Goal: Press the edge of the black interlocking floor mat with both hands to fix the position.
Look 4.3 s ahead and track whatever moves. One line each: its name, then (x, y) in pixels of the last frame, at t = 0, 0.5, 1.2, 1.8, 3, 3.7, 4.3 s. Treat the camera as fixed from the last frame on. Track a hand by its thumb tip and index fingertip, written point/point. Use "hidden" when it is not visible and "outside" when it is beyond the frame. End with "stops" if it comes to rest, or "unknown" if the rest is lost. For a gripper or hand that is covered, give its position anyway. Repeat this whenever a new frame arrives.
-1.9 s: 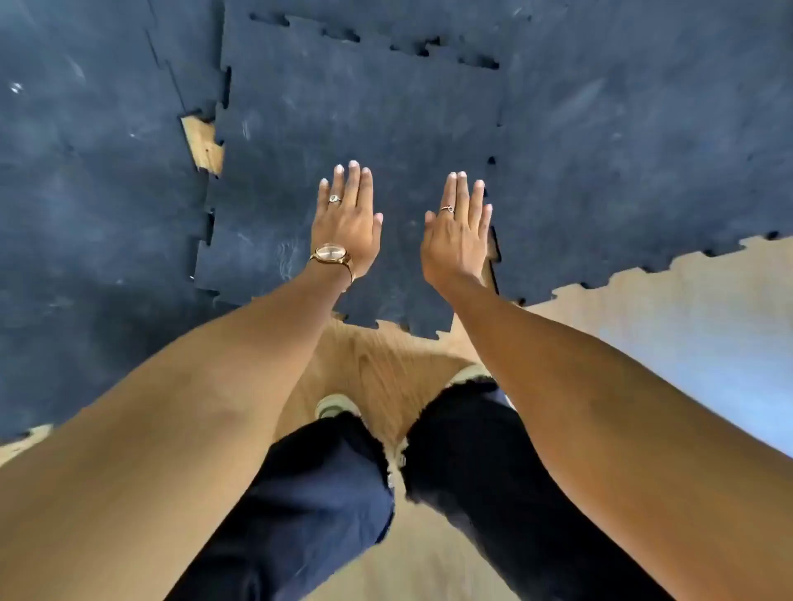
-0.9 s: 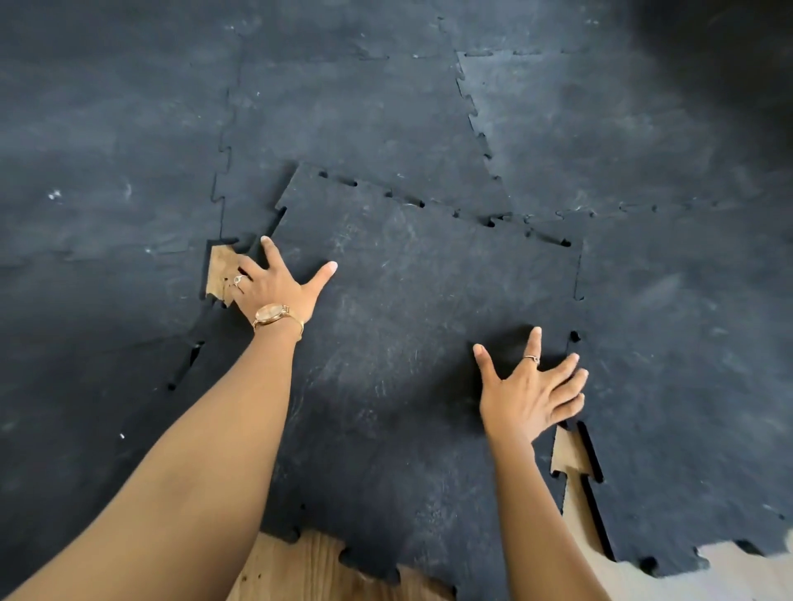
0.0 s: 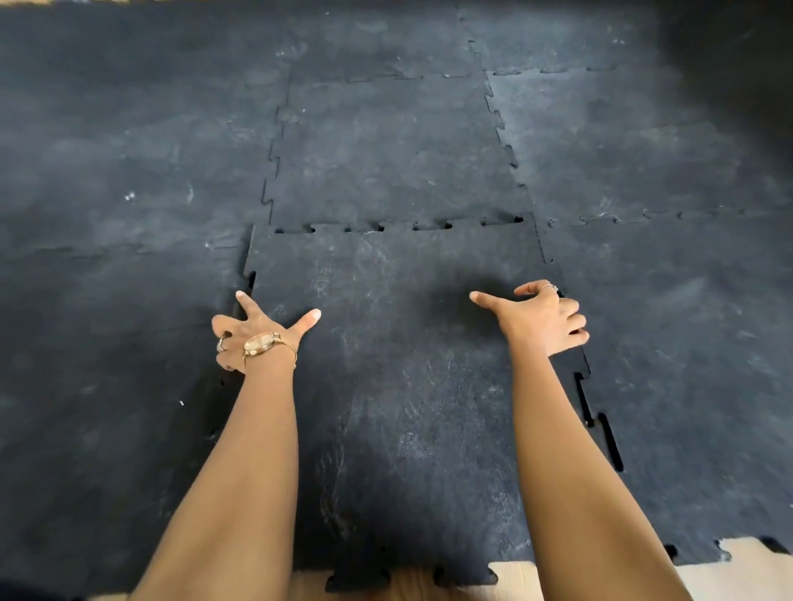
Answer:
black interlocking floor mat tile: (396, 366) (396, 362) (400, 358) (405, 358) (411, 356) (397, 362) (398, 350)
left hand: (318, 311)/(239, 292) (353, 304)/(271, 282) (511, 339)/(499, 238) (515, 336)/(499, 239) (529, 324)/(487, 253) (519, 299)/(495, 224) (505, 306)/(493, 223)
right hand: (472, 295)/(515, 300) (502, 299)/(561, 298) (494, 400)/(614, 411) (550, 388)/(598, 422) (553, 390)/(620, 393) (541, 274)/(570, 250) (524, 287)/(553, 265)

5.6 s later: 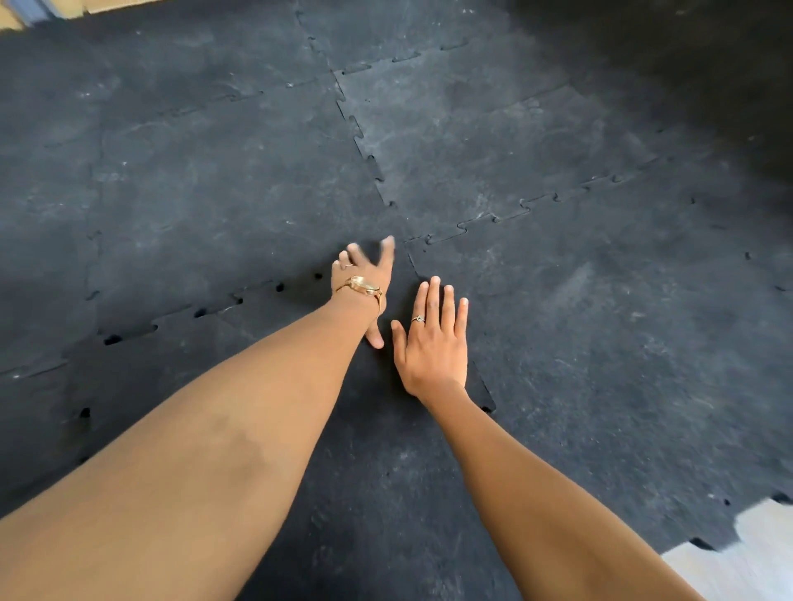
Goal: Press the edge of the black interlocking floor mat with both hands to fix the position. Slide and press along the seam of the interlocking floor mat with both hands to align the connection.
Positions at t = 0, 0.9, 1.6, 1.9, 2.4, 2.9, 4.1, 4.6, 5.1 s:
black interlocking floor mat tile: (285, 446) (288, 437) (323, 441) (341, 428) (340, 427) (315, 443) (281, 462) (278, 459) (285, 455)
left hand: (376, 335)/(377, 244) (371, 349)/(394, 265) (246, 391)/(144, 401) (148, 440)/(53, 476) (126, 455)/(50, 492) (282, 360)/(223, 338) (452, 319)/(443, 281) (456, 327)/(444, 292) (458, 327)/(450, 313)
right hand: (398, 319)/(430, 282) (423, 334)/(445, 301) (426, 340)/(459, 307) (253, 435)/(272, 384) (256, 450)/(276, 389) (373, 385)/(396, 343) (417, 396)/(462, 366) (417, 395)/(460, 364) (421, 392)/(470, 361)

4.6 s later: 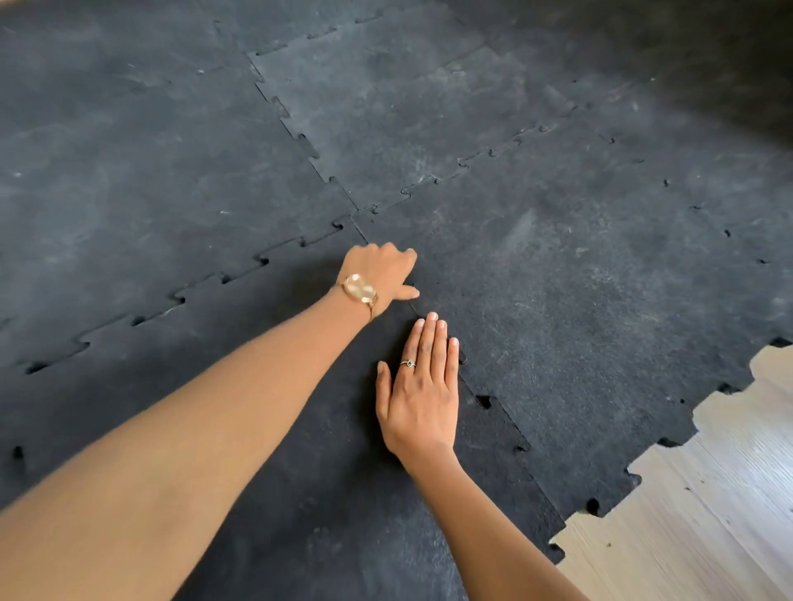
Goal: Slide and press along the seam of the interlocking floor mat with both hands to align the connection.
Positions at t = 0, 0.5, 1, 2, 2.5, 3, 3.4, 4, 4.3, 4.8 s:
black interlocking floor mat tile: (254, 459) (262, 453) (266, 449) (269, 445) (254, 445) (262, 445) (257, 431) stops
left hand: (416, 289)/(398, 258) (417, 289)/(407, 277) (394, 311)/(403, 282) (387, 357)/(388, 318) (447, 425)/(444, 376) (437, 399)/(450, 363) (451, 301)/(427, 258) (410, 321)/(385, 284) (364, 334)/(318, 312) (363, 334)/(319, 311)
right hand: (388, 361)/(425, 323) (391, 357)/(433, 318) (389, 358)/(434, 320) (414, 399)/(459, 360) (453, 480)/(499, 439) (470, 457)/(500, 427) (494, 352)/(540, 324) (553, 358)/(516, 357) (473, 357)/(486, 418) (463, 346)/(488, 389)

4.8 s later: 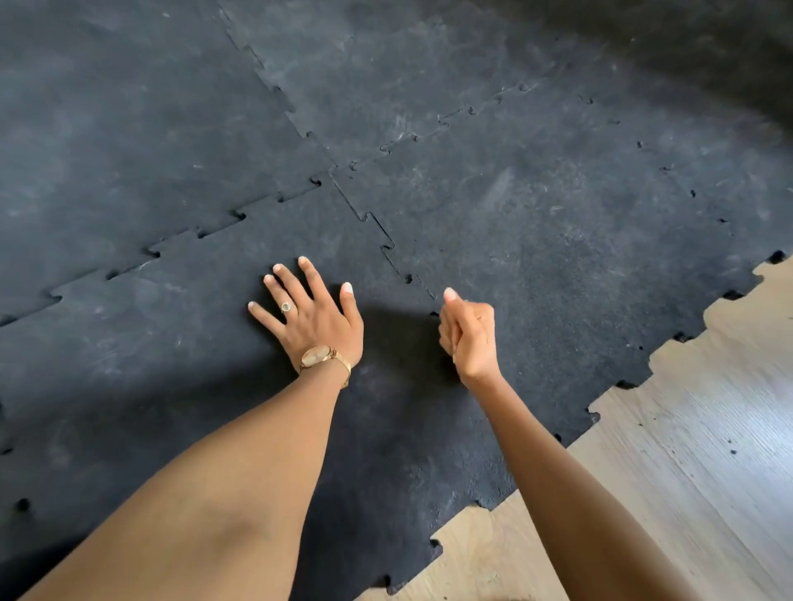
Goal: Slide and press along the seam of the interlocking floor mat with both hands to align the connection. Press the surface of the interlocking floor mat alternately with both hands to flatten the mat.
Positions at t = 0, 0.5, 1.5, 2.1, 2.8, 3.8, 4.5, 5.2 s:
left hand: (342, 286)/(298, 265) (343, 287)/(300, 263) (343, 288)/(300, 267) (338, 304)/(302, 273) (190, 317)/(134, 298) (127, 343)/(54, 336) outside outside
right hand: (438, 294)/(461, 334) (388, 224)/(414, 267) (280, 100)/(312, 135) (183, 169)/(223, 187) (221, 212)/(225, 172) (34, 227)/(50, 176) (48, 231)/(83, 205) outside

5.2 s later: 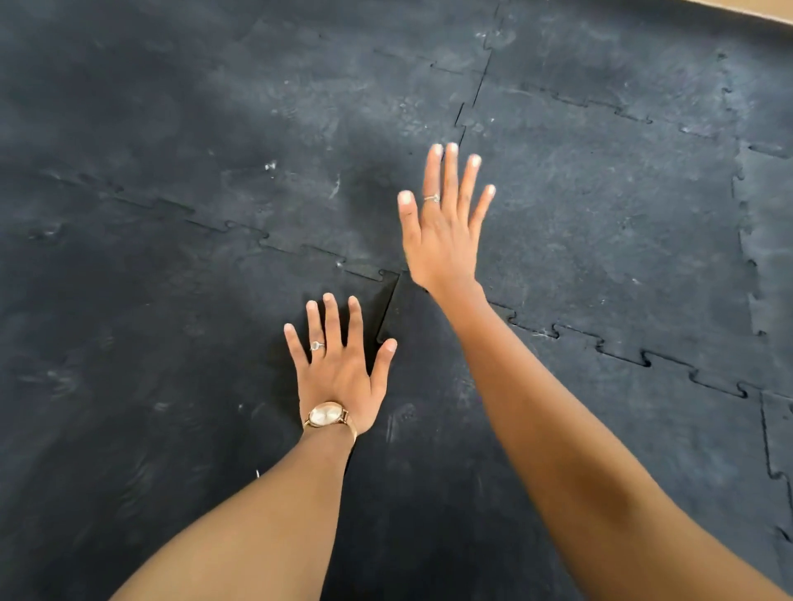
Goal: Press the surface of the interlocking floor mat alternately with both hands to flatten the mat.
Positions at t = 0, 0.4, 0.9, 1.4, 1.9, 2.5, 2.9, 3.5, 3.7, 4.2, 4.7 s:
left hand: (387, 340)/(350, 301) (370, 349)/(330, 311) (322, 385)/(278, 349) (321, 386)/(278, 350) (318, 387)/(276, 352) (253, 422)/(231, 371) stops
right hand: (410, 198)/(444, 159) (397, 237)/(424, 209) (395, 161)/(440, 162) (357, 227)/(406, 190) (372, 315)/(418, 286) (363, 331)/(425, 305) (317, 419)/(383, 384) (295, 501)/(359, 452) (261, 536)/(337, 469) outside/(307, 550) outside/(303, 551)

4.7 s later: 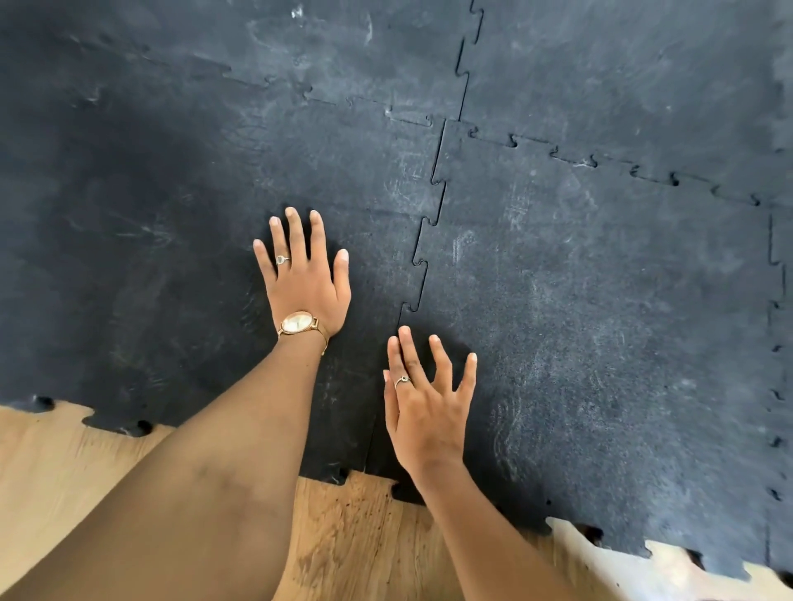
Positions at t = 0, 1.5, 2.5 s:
left hand: (337, 253)/(310, 217) (339, 253)/(311, 218) (372, 282)/(345, 245)
right hand: (390, 374)/(396, 347) (362, 171)/(397, 122) (433, 355)/(463, 313)

